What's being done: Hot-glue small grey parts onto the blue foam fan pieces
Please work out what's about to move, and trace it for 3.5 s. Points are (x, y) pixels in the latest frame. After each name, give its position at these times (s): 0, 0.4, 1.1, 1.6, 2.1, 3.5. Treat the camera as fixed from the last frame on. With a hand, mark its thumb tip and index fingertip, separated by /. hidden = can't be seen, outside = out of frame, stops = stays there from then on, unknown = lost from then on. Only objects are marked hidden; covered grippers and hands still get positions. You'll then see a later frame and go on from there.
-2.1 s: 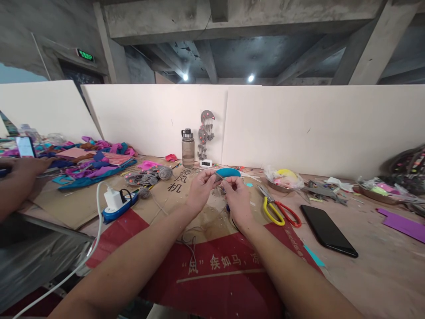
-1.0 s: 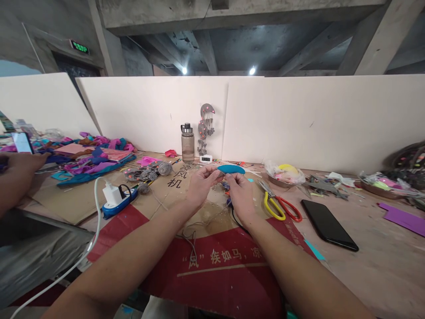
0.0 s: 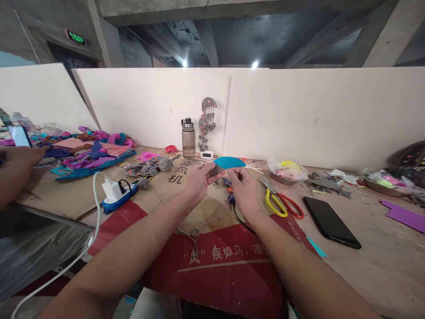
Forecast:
blue foam fan piece with grey base: (228, 164) (229, 164) (229, 165) (229, 165) (220, 165) (219, 161)
left hand: (215, 163)/(216, 166) (216, 164)/(217, 167) (217, 165)/(218, 166) (226, 175)/(225, 172) (228, 174)/(223, 178) (224, 168)/(221, 173)

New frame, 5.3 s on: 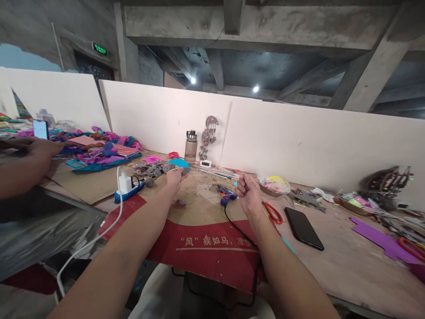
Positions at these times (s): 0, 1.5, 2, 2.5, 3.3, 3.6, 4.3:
blue foam fan piece with grey base: (180, 165) hidden (181, 162) (186, 163) (197, 168) stops
small grey yarn ball with loose strand: (180, 203) (187, 194) (192, 214) (187, 215) hidden hidden (187, 214)
right hand: (246, 174)/(242, 179) (292, 148)/(289, 155) (194, 212)/(197, 226) (167, 193)/(165, 196) (187, 207)/(194, 213) (183, 217)/(191, 220) (196, 201)/(194, 203)

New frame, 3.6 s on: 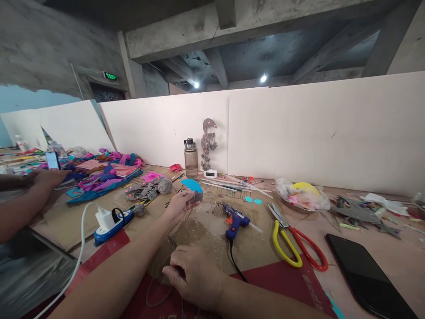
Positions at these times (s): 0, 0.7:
right hand: (164, 274)/(177, 278) (185, 245)/(183, 247)

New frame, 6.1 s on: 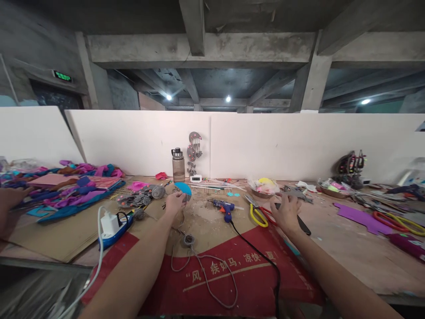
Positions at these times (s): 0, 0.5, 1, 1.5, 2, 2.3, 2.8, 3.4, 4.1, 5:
blue foam fan piece with grey base: (184, 190) (185, 190) (186, 187) (207, 193) (203, 189) (205, 188) (206, 187) (201, 191) (182, 182) (197, 189)
small grey yarn ball with loose strand: (189, 240) (189, 241) (186, 242) (190, 237) (192, 237) (193, 235) (194, 234) (192, 232) (192, 236) (199, 231)
left hand: (186, 194)/(186, 197) (188, 194)/(187, 197) (189, 191)/(188, 194) (204, 196)/(204, 196) (207, 193)/(205, 197) (209, 195)/(206, 197) (209, 191)/(205, 195) (203, 192)/(200, 198) (185, 184)/(183, 187) (201, 193)/(198, 198)
right hand: (272, 201)/(276, 195) (199, 208)/(196, 208) (206, 206)/(205, 214) (206, 200)/(208, 198) (213, 195)/(212, 196) (214, 194)/(213, 195) (216, 193)/(213, 196) (212, 196)/(211, 201) (204, 203)/(201, 209) (204, 201)/(203, 201)

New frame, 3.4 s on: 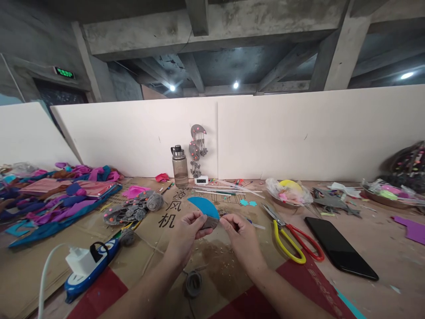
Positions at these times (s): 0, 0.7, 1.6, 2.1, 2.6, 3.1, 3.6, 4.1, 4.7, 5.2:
blue foam fan piece with grey base: (205, 210) (179, 196) (201, 206) (200, 206) (196, 201) (174, 190) (153, 186) (190, 198) stops
small grey yarn ball with loose strand: (193, 283) (194, 284) (203, 277) (204, 277) (204, 280) (205, 275) (204, 279) stops
blue hot glue gun: (243, 228) (243, 228) (243, 228) (243, 228) (243, 228) (240, 225) (237, 224) (242, 201) (225, 217) (223, 218)
left hand: (209, 214)/(205, 220) (184, 200)/(181, 203) (206, 214)/(202, 220) (206, 214)/(204, 217) (198, 208)/(197, 211) (179, 196)/(180, 196) (158, 190)/(161, 187) (194, 205)/(193, 208) (196, 208)/(192, 210) (198, 209)/(194, 211)
right hand: (222, 218)/(221, 225) (211, 234)/(206, 241) (211, 224)/(208, 223) (216, 230)/(214, 233) (211, 231)/(214, 209) (225, 224)/(224, 232) (240, 233)/(247, 225) (237, 214)/(239, 214) (221, 231)/(220, 227) (219, 232)/(218, 223)

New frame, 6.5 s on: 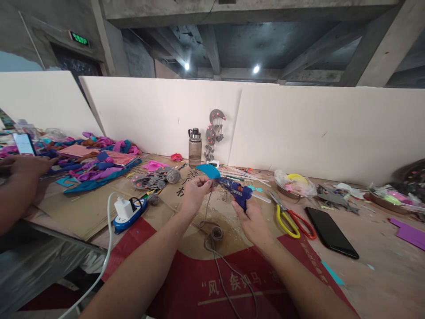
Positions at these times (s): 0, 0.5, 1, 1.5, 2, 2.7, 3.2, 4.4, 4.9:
blue hot glue gun: (239, 191) (240, 190) (244, 189) (241, 190) (247, 195) (257, 207) stops
right hand: (235, 202)/(234, 196) (236, 200)/(236, 192) (239, 199)/(238, 195) (237, 200)/(236, 193) (247, 202)/(251, 203) (219, 187)/(222, 189) (226, 186)/(226, 190) stops

